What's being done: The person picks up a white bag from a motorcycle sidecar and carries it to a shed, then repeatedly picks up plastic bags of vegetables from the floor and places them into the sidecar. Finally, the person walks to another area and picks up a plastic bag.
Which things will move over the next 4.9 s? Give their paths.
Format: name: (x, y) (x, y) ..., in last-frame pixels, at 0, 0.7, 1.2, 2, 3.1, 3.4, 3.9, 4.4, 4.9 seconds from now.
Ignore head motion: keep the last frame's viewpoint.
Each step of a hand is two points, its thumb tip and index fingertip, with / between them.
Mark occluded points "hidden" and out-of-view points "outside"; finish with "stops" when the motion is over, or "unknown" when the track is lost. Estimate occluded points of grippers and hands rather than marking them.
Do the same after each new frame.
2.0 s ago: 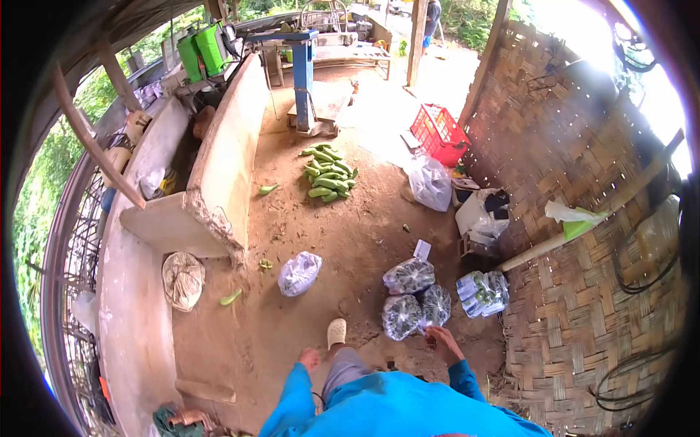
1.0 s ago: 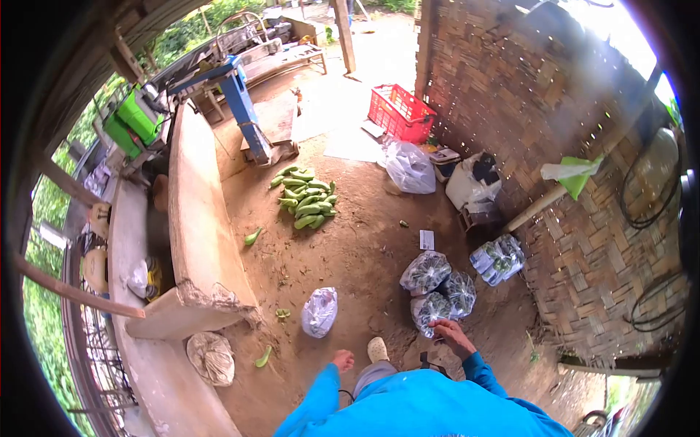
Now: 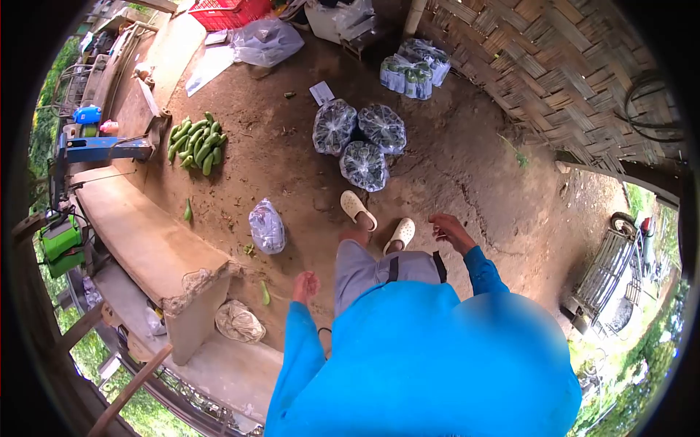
clear bag of green vegetables: (363, 166) (363, 166) (364, 171) (366, 174) (464, 223) (515, 234) (582, 278) (609, 339) (606, 359)
clear bag of green vegetables: (382, 128) (382, 128) (383, 133) (397, 134) (533, 314) (516, 335) (539, 352) (555, 384) (560, 397)
left hand: (307, 269)/(312, 269) (364, 163)/(359, 157) (370, 178)/(364, 167) (367, 181)/(361, 182) (466, 223)/(460, 219) (519, 240)/(523, 229) (591, 275)/(586, 277) (625, 338)/(620, 340) (619, 359)/(616, 359)
right hand: (437, 217)/(431, 219) (390, 134)/(393, 128) (381, 135)/(382, 132) (405, 144)/(407, 144) (542, 320)/(537, 326) (519, 343)/(515, 343) (534, 371)/(536, 367) (550, 402)/(553, 395) (557, 412)/(558, 406)

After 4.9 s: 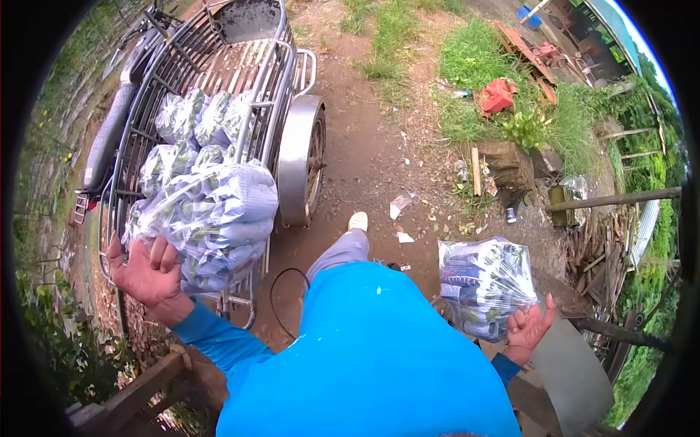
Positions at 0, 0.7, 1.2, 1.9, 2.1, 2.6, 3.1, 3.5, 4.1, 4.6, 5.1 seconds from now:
clear bag of green vegetables: (210, 224) (246, 65) (240, 48) (228, 23) (223, 35) (208, 73) (211, 81) stops
clear bag of green vegetables: (487, 286) (426, 45) outside (218, 17) (214, 35) (190, 65) (187, 79) stops
left hand: (115, 230)/(136, 254) (205, 30)/(221, 26) (211, 14)/(218, 13) outside/(209, 1) (205, 14)/(210, 18) (189, 51)/(196, 53) (193, 59)/(202, 63) (216, 39)/(221, 44) (307, 20)/(307, 25) (418, 75)/(413, 79) (393, 153)/(390, 155)
right hand: (552, 290)/(527, 282) (442, 10)/(432, 16) outside outside (194, 17)/(200, 21) (171, 48)/(176, 52) (173, 65)/(178, 69) (212, 40)/(218, 46) (271, 28)/(276, 34) (263, 44)/(260, 46) (238, 93)/(233, 96)

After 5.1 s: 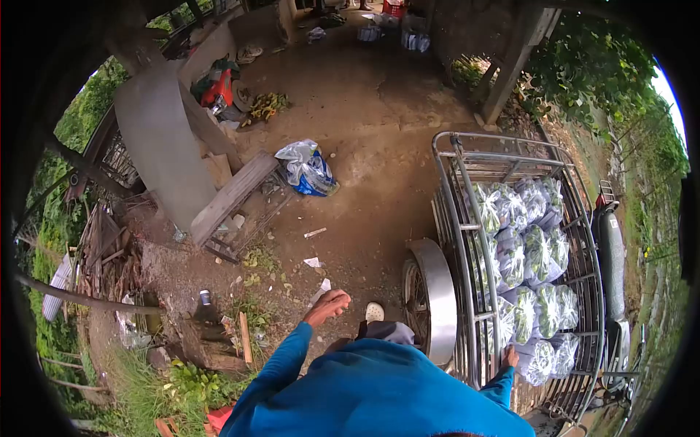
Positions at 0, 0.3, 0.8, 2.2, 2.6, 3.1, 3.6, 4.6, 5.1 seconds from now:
clear bag of green vegetables: (422, 43) (422, 43) (422, 43) (422, 43) (422, 43) (422, 43) (421, 42) (418, 43) (407, 41)
left hand: (344, 295)/(346, 299) (315, 197)/(320, 203) (308, 100)/(312, 107) (361, 13)/(361, 16) (374, 18)/(374, 20) (406, 24)/(406, 24) (409, 31)/(410, 30) (408, 31)/(409, 31) (403, 34)/(402, 35)
right hand: (506, 346)/(510, 343) (467, 197)/(471, 197) (392, 126)/(394, 131) (410, 29)/(411, 31) (418, 28)/(418, 30) (420, 30)/(422, 33) (421, 35)/(424, 36) (417, 32)/(418, 35) (406, 29)/(404, 30)

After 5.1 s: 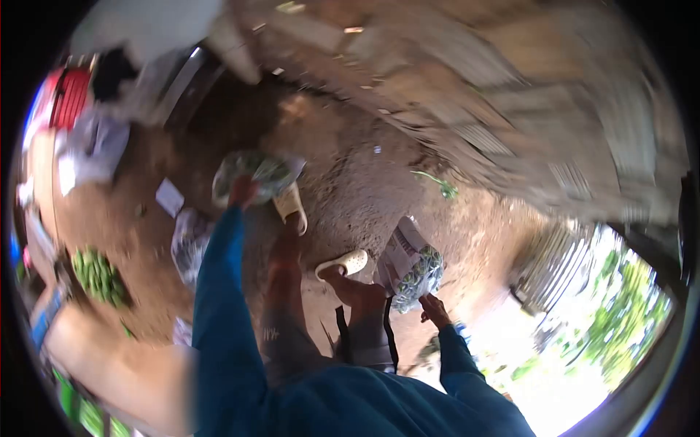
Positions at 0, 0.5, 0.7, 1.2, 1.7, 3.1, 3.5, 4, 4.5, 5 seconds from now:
clear bag of green vegetables: (255, 178) (300, 269) (346, 265) (497, 276) (555, 333) (571, 326) (580, 323) (582, 309) (570, 303) (562, 298)
clear bag of green vegetables: (410, 265) (414, 340) (416, 363) (443, 375) (476, 373) (546, 346) (576, 327) (585, 302) (580, 293) (571, 287)
left hand: (258, 185)/(252, 185) (322, 298)/(307, 314) (367, 295)/(355, 306) (511, 296)/(508, 293) (568, 341)/(568, 341) (580, 334)/(579, 335) (587, 329)/(586, 330) (586, 314)/(584, 314) (574, 306)/(571, 305) (565, 301)/(563, 300)
right hand: (420, 294)/(420, 298) (429, 360)/(422, 356) (434, 378)/(425, 376) (456, 389)/(447, 389) (485, 385)/(481, 383) (552, 356)/(551, 354) (580, 338)/(580, 334) (593, 310)/(591, 309) (587, 298)/(586, 299) (579, 291)/(577, 292)

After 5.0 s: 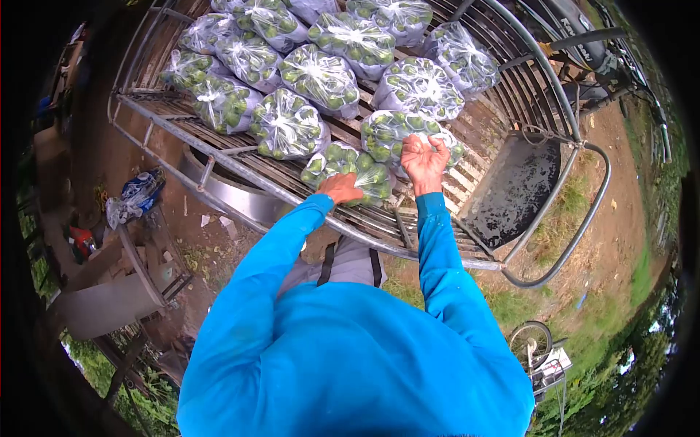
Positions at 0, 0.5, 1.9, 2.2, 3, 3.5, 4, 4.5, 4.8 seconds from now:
clear bag of green vegetables: (348, 175) (302, 184) hidden hidden hidden hidden hidden hidden hidden
clear bag of green vegetables: (407, 140) (385, 143) hidden hidden hidden hidden hidden hidden hidden
left hand: (359, 191)/(349, 183) (334, 213)/(334, 207) (112, 208)/(115, 208) (90, 167)/(91, 168) (57, 142)/(59, 141) (54, 134)/(54, 134) (55, 124)/(55, 124) (63, 127)/(63, 130) (67, 128)/(67, 131)
right hand: (434, 136)/(424, 143) (405, 148)/(399, 148) (86, 134)/(87, 133) (97, 100)/(99, 99) (61, 90)/(63, 89) (62, 86)/(64, 86) (68, 82)/(69, 82) (76, 76)/(80, 74) (81, 75)/(83, 71)

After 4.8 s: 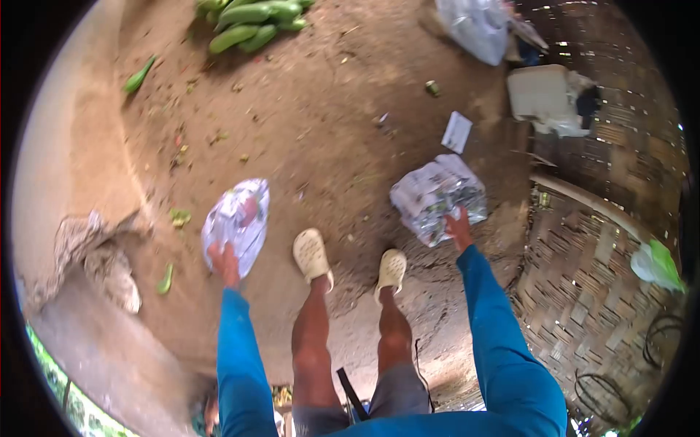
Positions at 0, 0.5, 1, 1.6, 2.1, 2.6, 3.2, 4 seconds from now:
clear bag of green vegetables: (440, 200) (441, 204) (434, 343) outside outside outside outside outside
white paper-lined plastic bag: (236, 226) (237, 228) (216, 318) (289, 384) (402, 411) (423, 434) outside outside
left hand: (229, 242)/(219, 240) (217, 255)/(219, 255) (200, 339)/(191, 331) (279, 409)/(276, 397) (409, 425)/(421, 420) outside outside outside
right hand: (445, 211)/(456, 202) (457, 222)/(460, 222) (455, 365)/(451, 365) outside outside outside outside outside

